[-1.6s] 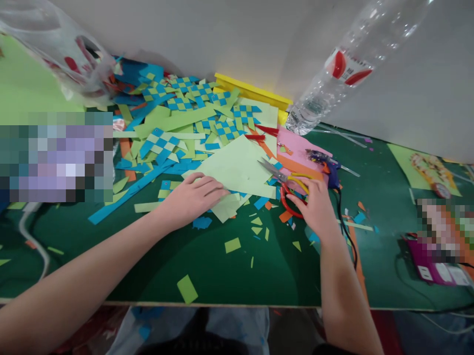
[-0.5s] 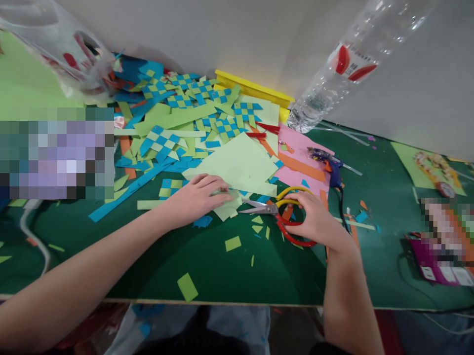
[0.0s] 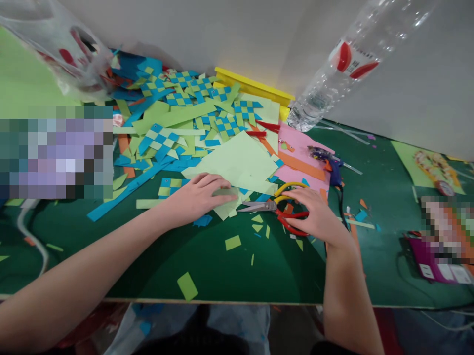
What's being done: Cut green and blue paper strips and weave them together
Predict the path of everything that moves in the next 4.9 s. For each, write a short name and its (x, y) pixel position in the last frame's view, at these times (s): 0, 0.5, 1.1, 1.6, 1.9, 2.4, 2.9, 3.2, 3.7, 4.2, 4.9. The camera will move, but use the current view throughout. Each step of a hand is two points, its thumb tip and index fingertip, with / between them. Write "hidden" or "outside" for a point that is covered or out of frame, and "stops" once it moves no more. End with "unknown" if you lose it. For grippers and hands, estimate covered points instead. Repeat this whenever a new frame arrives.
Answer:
red and yellow handled scissors: (274, 206) (274, 205) (268, 205) (264, 206) (264, 207) (269, 206) (263, 205) (262, 206) (257, 206) (263, 206) (269, 206)
narrow light green paper strip: (157, 203) (157, 203) (157, 203) (157, 203) (157, 203) (223, 202) (224, 204) (224, 203) (229, 200) (228, 202) (232, 200)
left hand: (213, 196)/(236, 197) (212, 196)/(237, 197) (211, 196)/(236, 197) (209, 195)/(236, 197) (209, 195)/(236, 198) (214, 196)/(230, 196) (210, 196)/(230, 200) (212, 198)/(229, 201) (213, 198)/(229, 201) (220, 195)/(237, 193) (215, 206)/(229, 200)
right hand: (284, 217)/(281, 196) (285, 214)/(281, 195) (277, 214)/(275, 196) (274, 215)/(273, 196) (273, 216)/(271, 198) (278, 216)/(277, 198) (272, 214)/(271, 196) (271, 215)/(269, 198) (266, 215)/(264, 197) (272, 216)/(270, 198) (278, 216)/(276, 198)

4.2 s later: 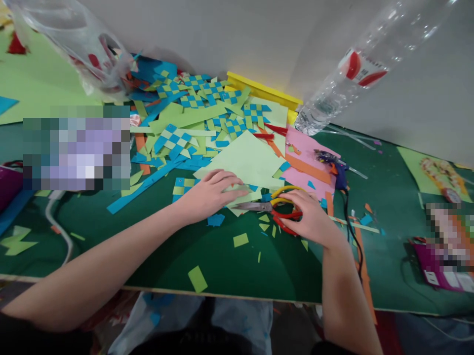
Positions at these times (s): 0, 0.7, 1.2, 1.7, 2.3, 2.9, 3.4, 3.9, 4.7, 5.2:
left hand: (230, 194)/(246, 192) (225, 204)/(237, 199) (227, 201)/(240, 201) (226, 200)/(241, 201) (224, 198)/(240, 201) (219, 209)/(227, 196) (228, 203)/(239, 196) (224, 198)/(239, 201) (226, 200)/(239, 202) (230, 196)/(238, 198)

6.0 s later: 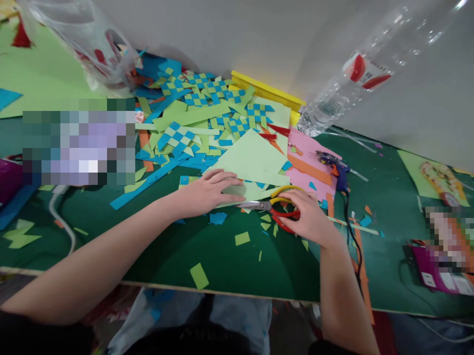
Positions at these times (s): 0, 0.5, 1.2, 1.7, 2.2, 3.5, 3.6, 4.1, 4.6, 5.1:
red and yellow handled scissors: (269, 205) (267, 206) (260, 208) (253, 209) (251, 215) (282, 208) (282, 209) (281, 209) (287, 207) (298, 209)
left hand: (223, 195)/(243, 200) (224, 195)/(244, 201) (225, 196)/(244, 200) (225, 198)/(244, 200) (226, 195)/(244, 197) (226, 199)/(227, 194) (226, 199)/(228, 195) (229, 202)/(228, 201) stops
right hand: (279, 214)/(278, 198) (276, 215)/(275, 199) (269, 217)/(267, 201) (262, 218)/(260, 202) (263, 222)/(260, 205) (289, 221)/(289, 203) (289, 221)/(289, 204) (288, 221)/(288, 205) (293, 219)/(294, 202) (305, 221)/(304, 203)

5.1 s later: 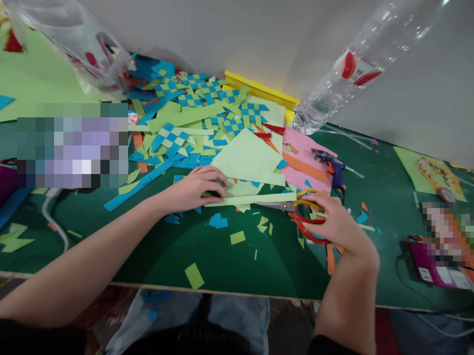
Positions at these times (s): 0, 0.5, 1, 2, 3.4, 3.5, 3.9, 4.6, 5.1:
red and yellow handled scissors: (293, 207) (275, 209) (263, 212) (264, 212) (257, 212) (255, 212) (243, 214) (298, 178) (299, 179)
narrow light green paper strip: (249, 199) (248, 199) (246, 198) (245, 199) (243, 199) (242, 199) (238, 200) (243, 199) (244, 196)
right hand: (301, 219)/(299, 201) (283, 221)/(282, 203) (271, 224)/(272, 204) (273, 224)/(273, 204) (266, 223)/(267, 204) (264, 224)/(265, 205) (254, 226)/(255, 205) (299, 196)/(309, 181) (299, 193)/(309, 182)

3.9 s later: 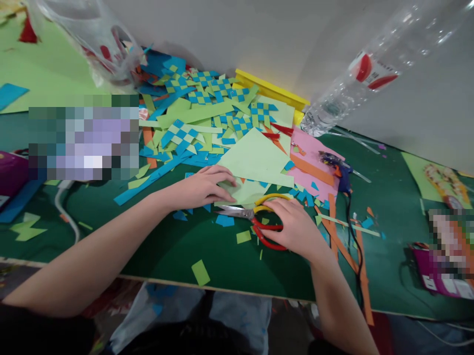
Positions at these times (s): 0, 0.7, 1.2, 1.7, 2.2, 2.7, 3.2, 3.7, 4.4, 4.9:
red and yellow handled scissors: (253, 214) (307, 180) stops
narrow light green paper strip: (250, 200) (253, 199) (251, 196) (255, 144) (215, 137) stops
wide tapered light green paper strip: (252, 174) (252, 174) (252, 174) (252, 174) (252, 174) (252, 174) (245, 169) (244, 161) (246, 159) (222, 184)
left hand: (226, 199)/(235, 204) (230, 198)/(234, 191) (225, 196)/(229, 198) (210, 158)/(211, 159) (194, 149)/(194, 146) (214, 166)/(220, 154) (212, 167)/(216, 160) (209, 164)/(212, 156) (229, 182)/(233, 178) (243, 200)/(247, 184)
right hand: (260, 226)/(262, 206) (306, 199)/(317, 184) (306, 195)/(316, 185) (311, 191)/(319, 181) (303, 191)/(303, 182) (274, 189)/(271, 176) (260, 182)/(265, 169) (263, 181)/(266, 172) (270, 181)/(266, 181) (245, 200)/(240, 197)

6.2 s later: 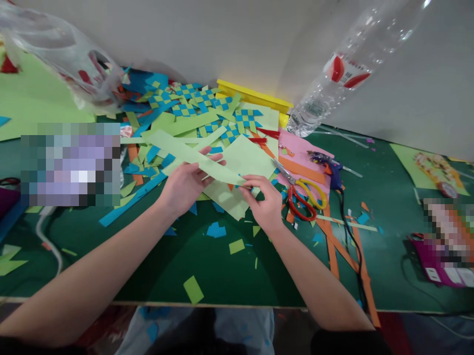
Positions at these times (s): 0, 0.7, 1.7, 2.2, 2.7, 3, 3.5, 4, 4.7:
wide tapered light green paper strip: (194, 157) (182, 167) (179, 175) (179, 176) (179, 176) (187, 167) (213, 173) (261, 200) (277, 204)
left hand: (201, 161)/(213, 149) (228, 193)/(227, 172) (231, 192)/(225, 182) (231, 192)/(226, 186) (232, 191)/(226, 188) (226, 185)/(218, 174) (200, 160)/(190, 156) (231, 192)/(221, 189) (233, 194)/(233, 201)
right hand: (243, 187)/(243, 186) (238, 194)/(239, 194) (236, 193)/(237, 193) (236, 193)/(239, 198) (237, 194)/(238, 200) (239, 194)/(242, 200) (264, 181)/(262, 187) (237, 197)/(238, 192) (237, 194)/(237, 200)

